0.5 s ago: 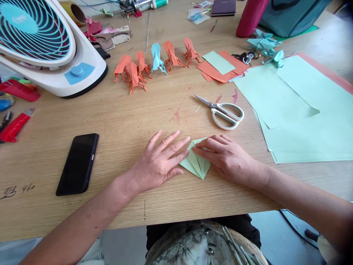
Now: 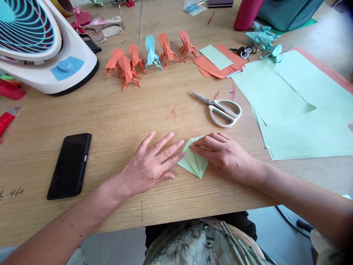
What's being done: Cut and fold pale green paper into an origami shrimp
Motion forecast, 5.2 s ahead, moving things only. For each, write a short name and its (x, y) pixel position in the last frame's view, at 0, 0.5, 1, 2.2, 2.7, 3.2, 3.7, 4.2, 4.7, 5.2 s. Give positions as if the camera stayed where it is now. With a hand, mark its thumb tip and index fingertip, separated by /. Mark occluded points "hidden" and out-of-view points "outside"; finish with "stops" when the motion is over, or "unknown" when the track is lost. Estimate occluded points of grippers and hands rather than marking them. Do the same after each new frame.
folded pale green origami paper: (194, 158) (196, 158) (195, 158) (206, 173) (210, 178) (211, 177) (211, 177) (207, 170) (203, 172) (203, 171)
left hand: (177, 175)/(186, 155) (176, 192)/(185, 159) (179, 158)/(181, 145) (195, 164)/(193, 161) (198, 169)/(198, 162) (203, 167)/(199, 165) (202, 169)/(203, 168) (209, 157)/(204, 163) (204, 154)/(199, 163) (203, 154)/(200, 162)
right hand: (205, 154)/(192, 150) (204, 154)/(191, 151) (204, 154)/(192, 151) (201, 170)/(204, 149) (207, 179)/(204, 160) (209, 175)/(205, 161) (211, 170)/(213, 165) (213, 162)/(220, 157) (208, 160)/(217, 161) (208, 159)/(216, 159)

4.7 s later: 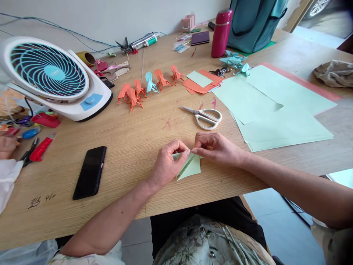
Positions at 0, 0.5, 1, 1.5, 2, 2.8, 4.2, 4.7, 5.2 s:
folded pale green origami paper: (189, 164) (189, 164) (188, 158) (187, 154) (187, 150) (185, 153) (184, 139) stops
left hand: (189, 150)/(186, 157) (189, 150)/(187, 157) (186, 146)/(183, 153) (182, 142)/(179, 148) (177, 137)/(175, 146) (176, 138)/(176, 145) (186, 144)/(185, 141) (189, 148)/(186, 140) (193, 153)/(193, 146)
right hand: (190, 153)/(200, 155) (190, 152)/(199, 154) (192, 145)/(204, 147) (192, 142)/(203, 143) (193, 138)/(204, 141) (193, 141)/(202, 144) (199, 131)/(198, 131) (188, 146)/(197, 150) (190, 143)/(200, 148)

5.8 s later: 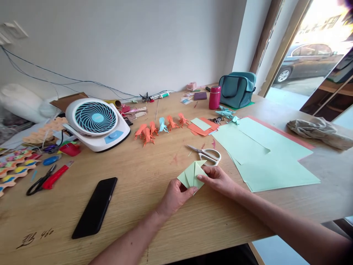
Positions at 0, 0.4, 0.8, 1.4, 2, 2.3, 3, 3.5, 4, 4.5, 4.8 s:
folded pale green origami paper: (192, 175) (193, 175) (198, 181) (203, 181) (206, 179) (204, 175) (202, 173) (203, 172) (200, 170) (196, 170) (198, 172)
left hand: (198, 187)/(199, 180) (198, 188)/(198, 187) (198, 193)/(195, 192) (193, 191)/(191, 192) (193, 188)/(193, 191) (196, 185)/(191, 191) (196, 184)/(191, 189) (199, 186)/(192, 189) (197, 184)/(190, 188) (192, 182)/(187, 185) (195, 184)/(187, 188)
right hand: (197, 177)/(204, 182) (197, 176)/(200, 182) (194, 188)/(200, 192) (195, 184)/(204, 188) (196, 181)/(204, 187) (195, 182)/(202, 186) (194, 184)/(198, 184) (195, 184)/(199, 183) (196, 181)/(201, 184) (204, 166)/(202, 164) (211, 165)/(205, 152)

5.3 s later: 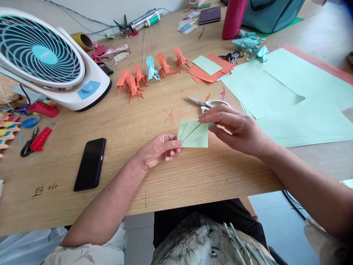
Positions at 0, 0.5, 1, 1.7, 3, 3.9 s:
folded pale green origami paper: (194, 133) (194, 133) (190, 141) (190, 155) (194, 158) (196, 157)
left hand: (187, 145)/(179, 147) (171, 124)/(181, 130) (183, 140)/(177, 133) (186, 155)/(190, 151) (190, 162)/(196, 157) (194, 159)/(197, 157)
right hand: (213, 130)/(198, 124) (205, 130)/(204, 130) (203, 137)/(200, 132) (202, 149)/(198, 146) (210, 156)/(206, 156) (210, 158)/(206, 159)

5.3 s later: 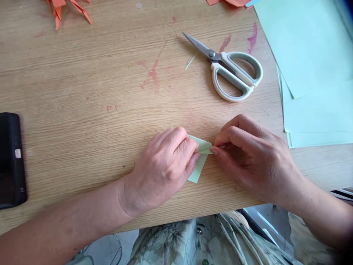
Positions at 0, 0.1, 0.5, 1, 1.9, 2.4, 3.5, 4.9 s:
folded pale green origami paper: (198, 155) (199, 155) (201, 155) (201, 154) (190, 156) (190, 154) stops
left hand: (196, 151)/(191, 156) (196, 150)/(190, 157) (195, 148)/(190, 156) (194, 148)/(190, 155) (181, 161)/(201, 153) (187, 165)/(196, 153) (184, 163)/(201, 155) (190, 174)/(203, 154)
right hand: (216, 146)/(220, 152) (217, 145)/(220, 151) (216, 144)/(219, 149) (215, 142)/(218, 148) (214, 144)/(215, 145) (214, 143)/(216, 145) (226, 163)/(208, 162) (228, 165)/(219, 160)

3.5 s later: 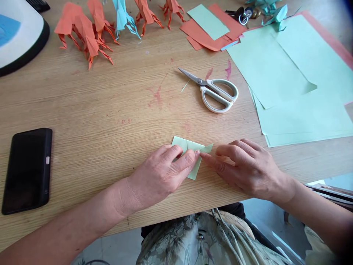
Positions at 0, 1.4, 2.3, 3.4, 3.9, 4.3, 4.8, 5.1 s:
folded pale green origami paper: (189, 155) (190, 154) (190, 155) (190, 157) (192, 160) (186, 162) (184, 109) (178, 121)
left hand: (184, 163)/(197, 156) (189, 172)/(199, 155) (185, 171)/(193, 156) (186, 167)/(199, 158) (189, 164)/(198, 151) (190, 162)/(187, 148) (181, 115)/(180, 94) (175, 109)/(172, 113)
right hand: (218, 161)/(203, 160) (220, 162)/(212, 158) (215, 161)/(206, 148) (216, 165)/(211, 161) (222, 167)/(225, 163) (229, 158)/(224, 159) (180, 104)/(182, 109) (171, 122)/(179, 124)

